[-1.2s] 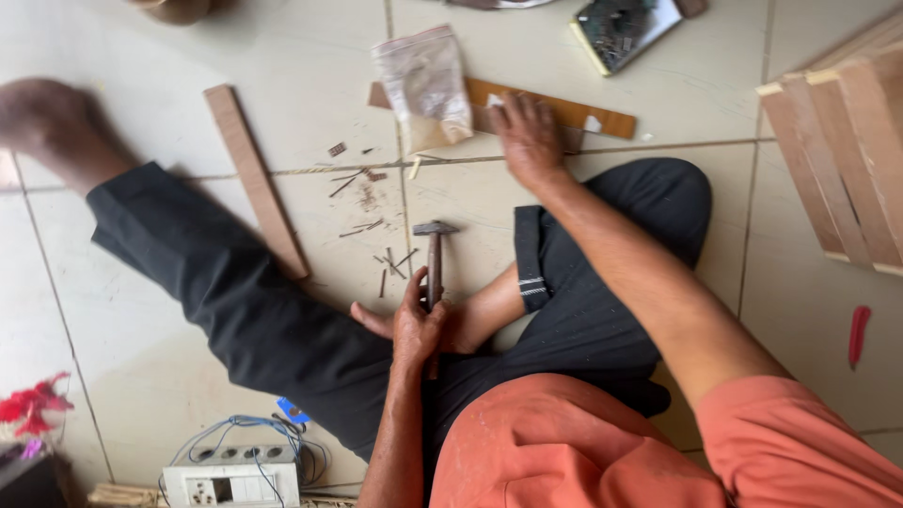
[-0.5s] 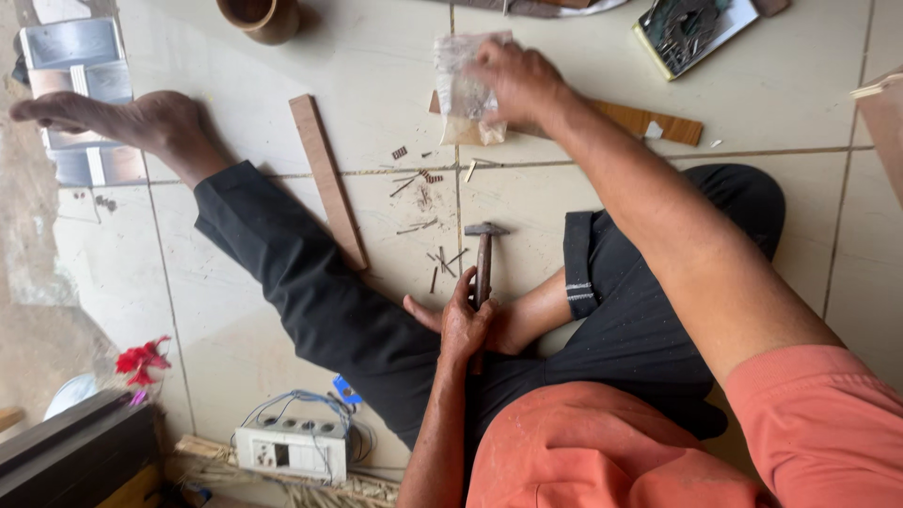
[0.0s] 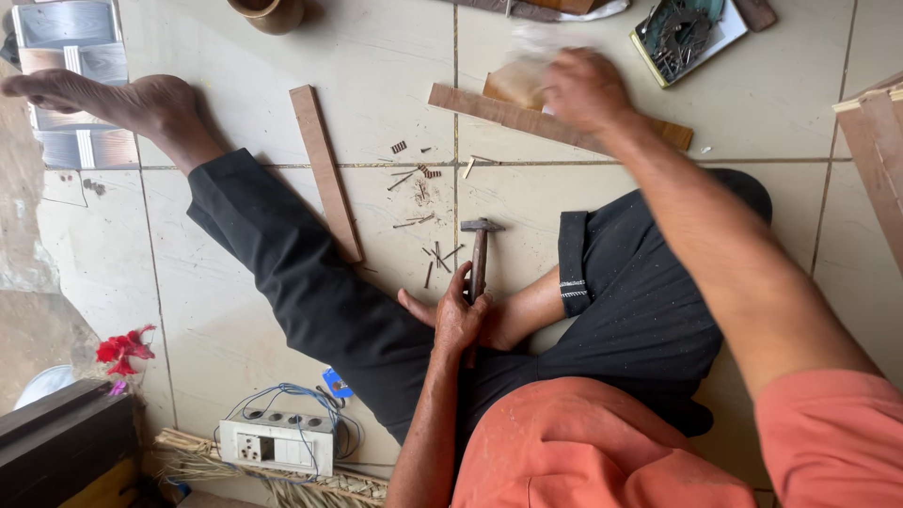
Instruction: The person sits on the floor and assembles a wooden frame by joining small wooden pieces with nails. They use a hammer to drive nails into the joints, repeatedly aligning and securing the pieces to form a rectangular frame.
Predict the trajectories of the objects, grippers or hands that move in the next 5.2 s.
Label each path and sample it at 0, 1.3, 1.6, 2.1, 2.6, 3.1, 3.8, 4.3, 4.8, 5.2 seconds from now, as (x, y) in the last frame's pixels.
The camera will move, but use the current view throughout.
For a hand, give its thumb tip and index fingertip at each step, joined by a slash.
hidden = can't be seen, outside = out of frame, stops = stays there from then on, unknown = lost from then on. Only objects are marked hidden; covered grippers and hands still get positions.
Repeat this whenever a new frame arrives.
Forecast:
hammer with wooden handle: (478, 271) (481, 273) (482, 272) (483, 268) (484, 273) (483, 276) (486, 269) (491, 263) (494, 260) (492, 268)
clear plastic bag: (533, 68) (703, 63) stops
plain plywood strip: (522, 120) (522, 120) (522, 120) (564, 139) (584, 173) (581, 202) (576, 204) (573, 201) (574, 213) (570, 206)
plywood strip with orange face: (593, 114) (619, 155) (619, 154) (579, 125) (603, 166) (596, 193) (582, 195) (579, 184) (581, 184) (587, 186)
right hand: (542, 74)/(524, 59) (580, 161)/(574, 125) (581, 163)/(574, 122) (524, 151)/(530, 83) (542, 195)/(551, 129) (547, 226)/(557, 161) (504, 211)/(474, 175) (511, 205)/(491, 175) (500, 204)/(489, 181) (427, 218)/(428, 212)

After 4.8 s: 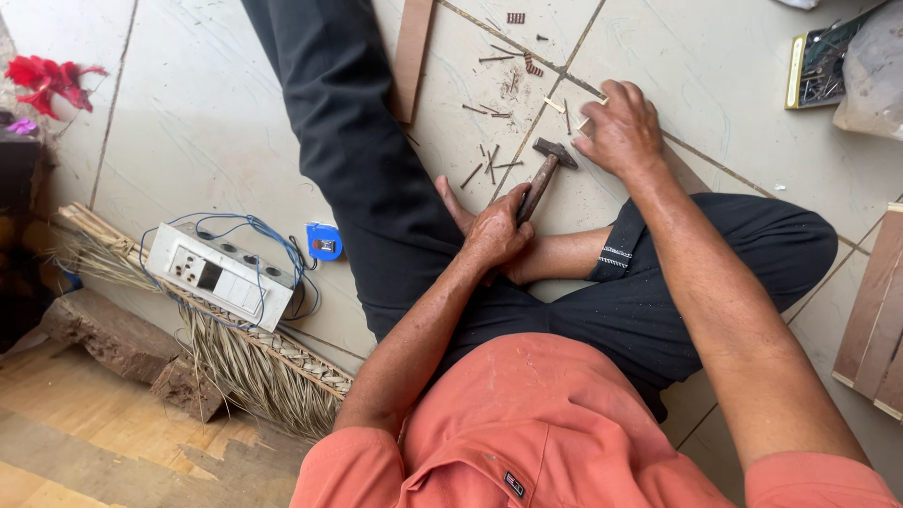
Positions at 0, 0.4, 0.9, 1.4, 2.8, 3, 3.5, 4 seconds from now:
small metal nail: hidden hidden (508, 119) (632, 107) stops
left hand: (525, 227)/(525, 181) (526, 227)/(525, 180) (527, 225)/(526, 176) (523, 228)/(522, 180) (521, 230)/(513, 188) (515, 232)/(514, 211) (517, 239)/(515, 238) (523, 235)/(512, 202)
right hand: (572, 137)/(577, 108) (496, 112)/(500, 106) (518, 113)/(518, 109) (612, 89)/(615, 84) (613, 86)/(618, 79) (611, 87)/(618, 78) (606, 91)/(625, 68) (608, 89)/(632, 61)

